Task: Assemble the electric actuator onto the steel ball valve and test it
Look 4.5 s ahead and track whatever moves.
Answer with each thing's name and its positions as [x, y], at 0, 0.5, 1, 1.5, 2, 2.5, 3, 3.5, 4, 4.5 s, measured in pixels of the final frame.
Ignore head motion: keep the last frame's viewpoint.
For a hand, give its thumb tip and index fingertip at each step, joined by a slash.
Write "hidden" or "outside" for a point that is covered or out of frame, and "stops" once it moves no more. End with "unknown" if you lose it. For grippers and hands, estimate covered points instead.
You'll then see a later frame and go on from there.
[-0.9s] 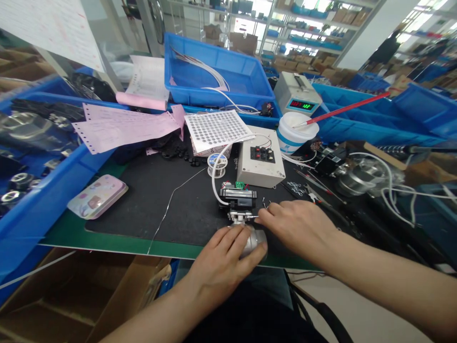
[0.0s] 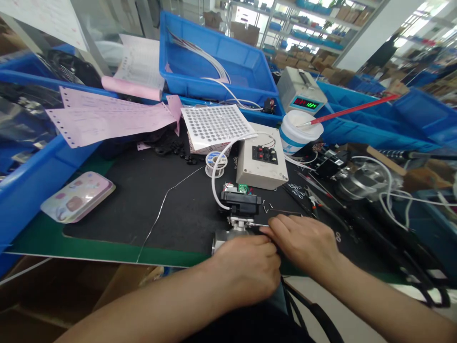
steel ball valve with black electric actuator: [240, 221] [241, 220] [242, 220] [242, 223] [247, 227] [254, 217] [248, 221] stops
small silver open-end wrench: [266, 226] [273, 227] [265, 224] [269, 231] [283, 214] [278, 219] [278, 230] [264, 227] [270, 228] [264, 227]
left hand: [275, 272]/[271, 274] [273, 271]/[269, 273] [276, 267]/[274, 268] [279, 269]/[276, 269] [239, 260]/[230, 232] [280, 256]/[279, 241] [286, 277]/[284, 270] [288, 280]/[283, 273] stops
right hand: [264, 225]/[278, 234] [280, 227]/[291, 237] [270, 220]/[282, 237] [267, 227]/[283, 237] [291, 218]/[282, 228] [276, 222]/[266, 231] [289, 230]/[298, 243] [270, 223]/[272, 239] [276, 224]/[291, 238] [269, 228]/[268, 238]

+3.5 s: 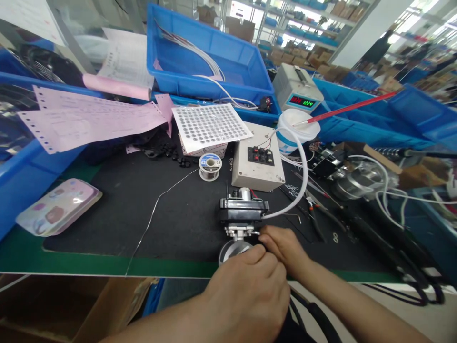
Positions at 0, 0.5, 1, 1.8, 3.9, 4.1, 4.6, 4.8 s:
steel ball valve with black electric actuator: [241, 228] [240, 230] [239, 228] [239, 228] [236, 230] [244, 229] [251, 225] [249, 224]
small silver open-end wrench: [260, 233] [265, 238] [260, 234] [260, 234] hidden [256, 225] [284, 234] [272, 233]
left hand: [285, 293]/[280, 285] [284, 297]/[279, 290] [285, 295]/[281, 288] [288, 295]/[282, 289] [286, 290]/[279, 294] [285, 291]/[279, 291] [295, 287]/[288, 286] [294, 285]/[290, 287]
right hand: [266, 231]/[269, 246] [272, 233]/[288, 249] [265, 236]/[264, 245] [267, 233]/[266, 242] [250, 229]/[258, 239] [263, 224]/[291, 243] [294, 234]/[297, 249] [300, 240]/[295, 251]

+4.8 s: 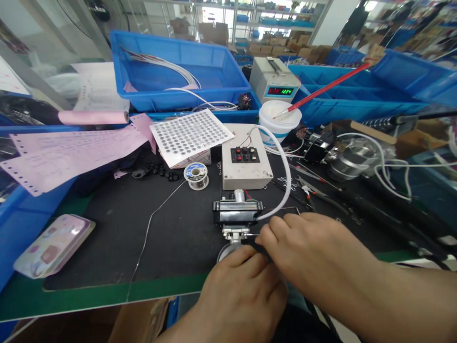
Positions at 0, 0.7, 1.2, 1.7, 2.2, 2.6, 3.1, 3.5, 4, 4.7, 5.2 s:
steel ball valve with black electric actuator: [236, 230] [217, 244] [208, 239] [200, 246] [224, 246] [232, 232] [228, 230] [229, 229] [222, 232] [227, 227] [233, 238]
small silver open-end wrench: [258, 235] [262, 232] [241, 235] [244, 231] [274, 235] [276, 218] [255, 222] [270, 228] [248, 229] [269, 228] [296, 200]
left hand: [285, 288]/[283, 290] [221, 275]/[223, 285] [201, 272]/[205, 280] [207, 328]/[187, 269] [224, 303]/[220, 260] [244, 293]/[220, 251] [286, 284]/[275, 283] [257, 268]/[265, 266] [235, 272]/[249, 272] [249, 256]/[261, 256] [193, 234]/[194, 211]
right hand: [287, 238]/[281, 251] [268, 243]/[280, 245] [240, 238]/[250, 239] [250, 241]/[258, 242] [280, 261]/[266, 279] [292, 234]/[280, 230] [259, 226]/[269, 230] [275, 231]/[283, 236] [254, 229]/[263, 231] [275, 224]/[285, 231] [275, 230]/[260, 208]

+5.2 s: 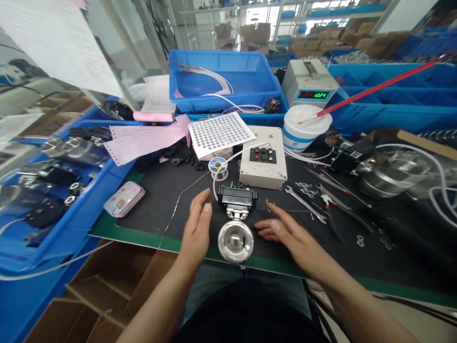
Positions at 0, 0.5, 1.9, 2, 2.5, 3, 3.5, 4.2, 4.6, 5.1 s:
steel ball valve with black electric actuator: [236, 217] [256, 231] [256, 229] [253, 224] [261, 216] [260, 213] [262, 218] [261, 223] [261, 224] [264, 226]
left hand: [207, 206]/[211, 192] [240, 244]/[220, 201] [255, 235]/[233, 182] [249, 222]/[232, 179] [243, 189]/[235, 165] [261, 188]/[255, 184] [265, 191]/[254, 185] [265, 198]/[256, 189] [270, 194]/[253, 188] [268, 198]/[255, 192]
right hand: [272, 219]/[266, 202] [276, 242]/[280, 192] [283, 112]/[279, 107] [302, 135]/[292, 129] [268, 205]/[267, 169] [269, 204]/[270, 172] [269, 209]/[272, 174] [265, 218]/[273, 178] [269, 216]/[273, 178] [268, 221]/[274, 179]

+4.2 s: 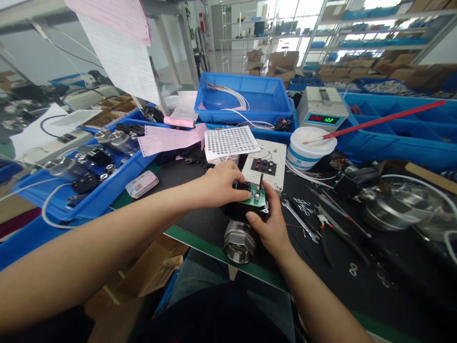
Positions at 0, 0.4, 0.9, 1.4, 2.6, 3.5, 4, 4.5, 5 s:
steel ball valve with black electric actuator: [242, 216] [243, 217] [244, 219] [245, 213] [236, 207] [241, 210] [245, 213] [244, 217] [243, 220]
left hand: [250, 196]/[245, 189] [254, 194]/[243, 188] [252, 196]/[243, 191] [257, 191]/[246, 189] [239, 198]/[232, 168] [244, 202]/[236, 172] [247, 205]/[243, 175] [248, 206]/[241, 175] [256, 195]/[244, 191]
right hand: [246, 213]/[262, 183] [249, 210]/[262, 183] [247, 214]/[262, 184] [254, 208]/[264, 182] [259, 140]/[258, 147] [257, 199]/[260, 177] [262, 207]/[267, 181] [263, 209]/[267, 183] [260, 212]/[266, 182]

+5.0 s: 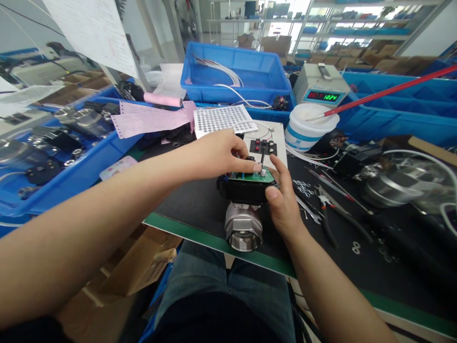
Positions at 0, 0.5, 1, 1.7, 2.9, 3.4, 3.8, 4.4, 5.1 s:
left hand: [260, 168]/[243, 167] [260, 168]/[248, 171] [259, 174]/[242, 171] [258, 177]/[251, 173] [260, 178]/[249, 175] [260, 176]/[250, 172] stops

